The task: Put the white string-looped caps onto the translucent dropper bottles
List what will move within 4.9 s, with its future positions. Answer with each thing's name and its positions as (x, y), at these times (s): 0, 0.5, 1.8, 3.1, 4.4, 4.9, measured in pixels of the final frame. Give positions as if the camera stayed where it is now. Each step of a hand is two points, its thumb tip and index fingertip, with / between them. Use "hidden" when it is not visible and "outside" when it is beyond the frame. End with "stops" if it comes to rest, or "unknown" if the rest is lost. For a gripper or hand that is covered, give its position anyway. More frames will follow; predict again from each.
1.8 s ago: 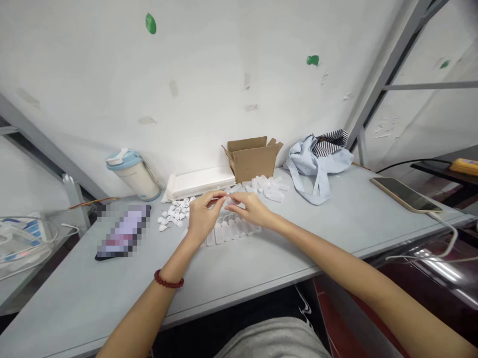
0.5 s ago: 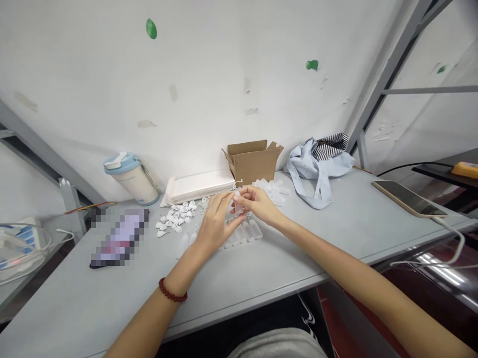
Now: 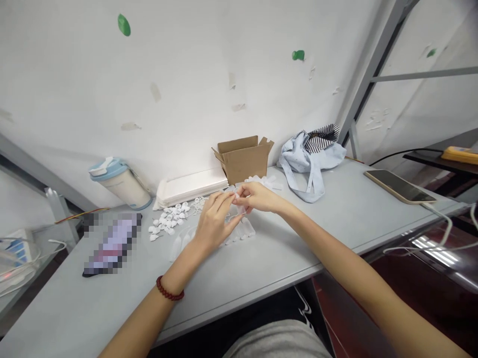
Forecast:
translucent dropper bottle: (240, 204) (253, 213) (255, 225) stops
translucent dropper bottle: hidden hidden (228, 191) (218, 196) (226, 196) (227, 196)
white string-looped cap: (237, 196) (249, 205) (248, 217) stops
white string-looped cap: hidden hidden hidden (206, 199) (198, 190) (199, 189)
left hand: (241, 214)/(240, 198) (256, 221)/(255, 207) (193, 199)/(196, 202) (205, 206)/(210, 201) (194, 199)/(201, 182) (196, 198)/(205, 183)
right hand: (230, 203)/(238, 202) (255, 212)/(258, 214) (246, 196)/(246, 198) (227, 193)/(216, 195) (233, 200)/(225, 194) (233, 200)/(225, 196)

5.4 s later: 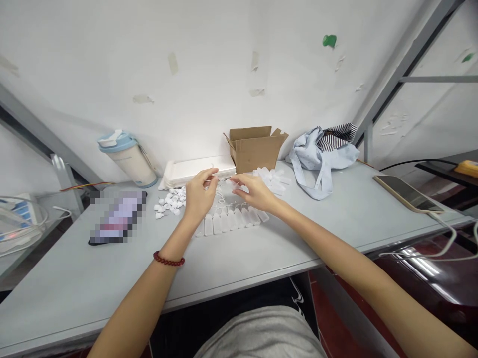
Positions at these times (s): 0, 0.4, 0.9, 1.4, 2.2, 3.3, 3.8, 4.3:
translucent dropper bottle: (234, 184) (232, 184) (230, 181) (233, 183) (260, 195) (266, 210) stops
white string-looped cap: (215, 174) (222, 178) (225, 177) (230, 175) (256, 188) (263, 202) stops
left hand: (217, 177)/(221, 170) (226, 180)/(224, 172) (225, 180)/(225, 174) (228, 181)/(228, 173) (265, 204)/(261, 193) (268, 217)/(265, 207) stops
right hand: (235, 190)/(228, 182) (233, 193)/(226, 179) (236, 191)/(223, 179) (233, 186)/(232, 178) (259, 193)/(262, 198) (272, 207)/(269, 209) stops

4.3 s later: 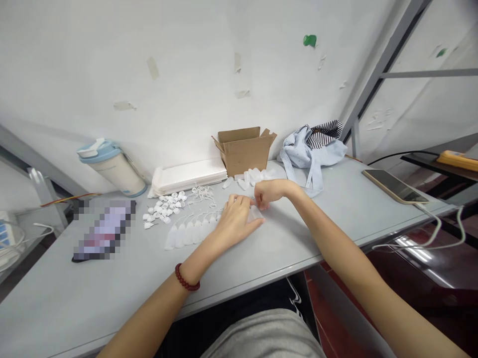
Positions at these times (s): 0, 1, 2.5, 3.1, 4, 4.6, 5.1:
translucent dropper bottle: (243, 184) (242, 183) (225, 187) (227, 187) (225, 188) (225, 188) (220, 211)
white string-looped cap: hidden (205, 188) (218, 185) (225, 181) (223, 178) (222, 179) (218, 198)
left hand: (261, 220)/(256, 208) (205, 193)/(209, 194) (216, 188)/(221, 186) (224, 194)/(229, 181) (232, 196)/(227, 176) (229, 195)/(224, 177) (223, 218)/(223, 198)
right hand: (264, 209)/(261, 211) (243, 189)/(239, 189) (227, 196)/(221, 188) (230, 189)/(223, 181) (225, 184)/(222, 183) (224, 185)/(218, 185) (221, 192)/(216, 201)

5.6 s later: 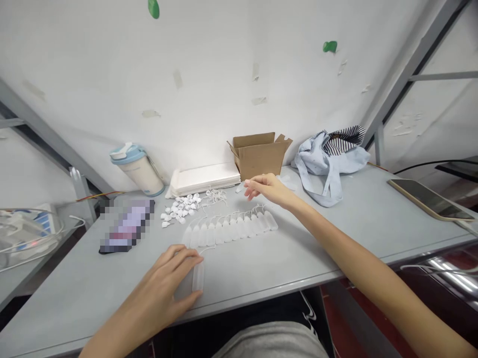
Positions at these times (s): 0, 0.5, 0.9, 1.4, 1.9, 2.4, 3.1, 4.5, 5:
translucent dropper bottle: (240, 188) (240, 188) (240, 188) (240, 188) (242, 189) (243, 187) (229, 199) stops
white string-looped cap: (200, 259) (191, 258) stops
white string-looped cap: hidden hidden hidden hidden (204, 200) (207, 192) (222, 197) (222, 196) (226, 192)
left hand: (195, 286)/(204, 263) (189, 287)/(197, 261) (198, 212)/(201, 209) (196, 207)/(205, 208) (197, 210)/(208, 207) (205, 196)/(210, 195) (221, 199)/(222, 195) (223, 196)/(225, 200) (233, 212)/(228, 194)
right hand: (245, 181)/(245, 191) (247, 182)/(249, 190) (257, 182)/(255, 186) (252, 185)/(243, 183) (252, 190)/(237, 188) (251, 189)/(243, 187) (234, 203)/(227, 198) (228, 207)/(222, 195) (228, 206)/(227, 195)

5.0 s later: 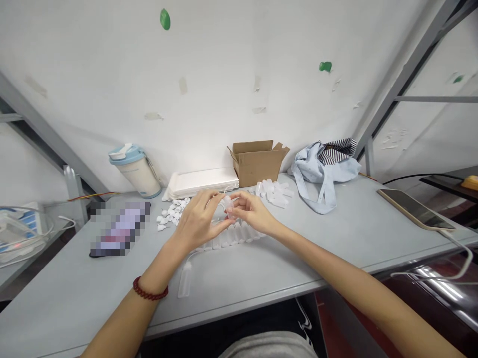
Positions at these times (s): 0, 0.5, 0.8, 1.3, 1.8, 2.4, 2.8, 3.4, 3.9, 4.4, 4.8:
translucent dropper bottle: (228, 205) (229, 205) (229, 205) (229, 210) (195, 278) (192, 281) stops
white string-looped cap: (226, 197) (227, 198) (227, 198) (227, 200) (197, 262) (194, 265) stops
left hand: (232, 217)/(227, 199) (235, 217)/(228, 202) (234, 218)/(229, 201) (232, 217)/(231, 199) (193, 291)/(201, 263) (191, 296)/(197, 266) (189, 298)/(196, 264) (190, 296)/(196, 264) (187, 297)/(194, 263) (187, 220)/(190, 216) (195, 207)/(201, 208)
right hand: (227, 210)/(226, 200) (228, 207)/(228, 202) (228, 208)/(228, 201) (229, 202)/(229, 203) (246, 181)/(246, 193) (246, 185)/(247, 194) (246, 185)/(246, 194) (244, 187)/(245, 196) (243, 186)/(246, 195) (251, 183)/(252, 190) (265, 184)/(260, 182)

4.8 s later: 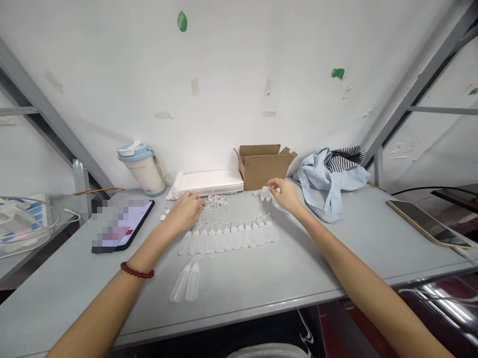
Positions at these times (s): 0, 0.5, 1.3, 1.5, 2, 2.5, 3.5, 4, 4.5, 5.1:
translucent dropper bottle: (267, 193) (262, 194) (237, 202) (233, 206) (233, 208) (235, 208) (234, 216) (213, 271) (204, 283) (202, 283)
white string-looped cap: hidden (203, 204) (221, 198) (225, 199) (228, 204) (230, 204) (234, 205) (215, 253) (205, 264) (204, 266)
left hand: (199, 207)/(205, 208) (201, 210)/(205, 214) (223, 198)/(220, 195) (227, 203)/(227, 200) (226, 205)/(229, 202) (230, 206)/(229, 208) (234, 225)/(239, 206) (211, 281)/(220, 254) (202, 297)/(212, 273) (201, 254)/(210, 240)
right hand: (271, 188)/(266, 186) (271, 196)/(257, 194) (237, 207)/(235, 201) (233, 211)/(228, 202) (234, 212)/(230, 197) (234, 212)/(230, 202) (231, 211)/(227, 206) (260, 182)/(252, 199) (254, 187)/(249, 203) (258, 182)/(256, 194)

